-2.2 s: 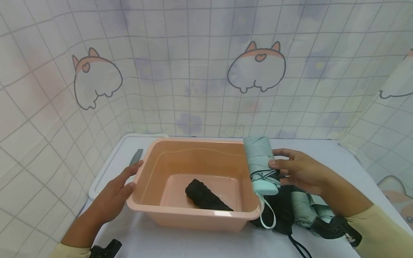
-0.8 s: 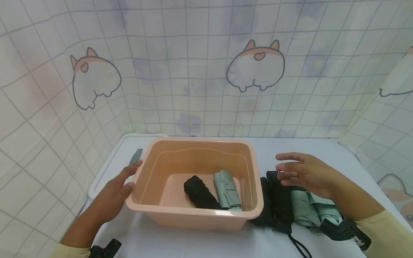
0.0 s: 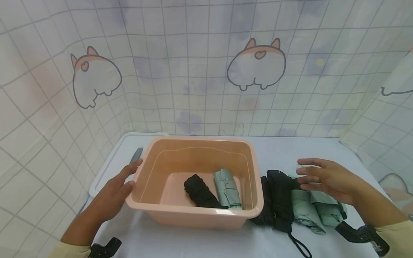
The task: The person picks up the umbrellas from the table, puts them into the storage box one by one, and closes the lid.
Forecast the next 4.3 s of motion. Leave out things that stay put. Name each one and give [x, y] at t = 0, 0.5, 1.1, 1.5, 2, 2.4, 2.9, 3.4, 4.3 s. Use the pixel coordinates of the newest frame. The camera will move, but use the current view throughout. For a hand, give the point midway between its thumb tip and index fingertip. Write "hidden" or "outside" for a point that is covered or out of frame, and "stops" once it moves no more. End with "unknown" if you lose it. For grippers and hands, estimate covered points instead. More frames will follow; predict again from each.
right hand: [295, 164] [306, 168] [324, 173] [333, 174] [335, 179] [332, 185] [325, 187] [323, 189] [321, 190]

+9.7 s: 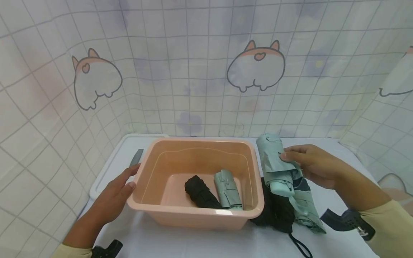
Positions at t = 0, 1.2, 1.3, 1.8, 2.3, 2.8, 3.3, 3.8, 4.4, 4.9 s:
loosely wrapped mint green umbrella: [277, 164] [263, 165] [263, 165] [217, 189] stops
right hand: [276, 153] [261, 154] [261, 154] [262, 153] [271, 157] [278, 161] [288, 167] [297, 172] [307, 179] [310, 186]

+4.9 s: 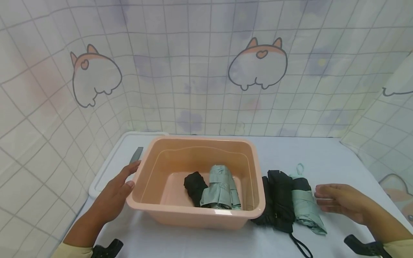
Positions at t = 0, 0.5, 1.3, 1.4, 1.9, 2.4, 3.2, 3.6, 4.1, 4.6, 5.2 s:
mint green umbrella with black band: [306, 204] [306, 204] [307, 202] [307, 202] [308, 201] [311, 194] [307, 185] [307, 180] [306, 177] [302, 174] [296, 174]
right hand: [311, 186] [306, 190] [303, 190] [302, 190] [304, 188] [310, 182] [307, 174] [307, 168] [306, 164] [303, 160] [297, 159]

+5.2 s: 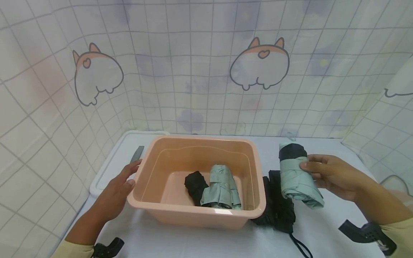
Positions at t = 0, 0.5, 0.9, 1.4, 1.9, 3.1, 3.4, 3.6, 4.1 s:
mint green umbrella with black band: [297, 174] [292, 172] [288, 170] [284, 170] [278, 169] [264, 170] [240, 190] stops
right hand: [298, 160] [294, 157] [290, 156] [285, 155] [278, 154] [264, 157] [264, 158] [267, 159] [276, 166]

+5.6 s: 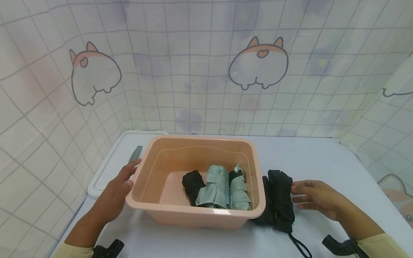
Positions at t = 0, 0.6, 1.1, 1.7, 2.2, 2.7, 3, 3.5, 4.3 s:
black folded umbrella with wrist strap: [281, 201] [281, 201] [280, 200] [278, 201] [280, 197] [284, 191] [287, 185] [288, 180] [289, 173]
right hand: [289, 184] [284, 190] [280, 191] [279, 190] [282, 185] [287, 179] [289, 174] [289, 168] [289, 160]

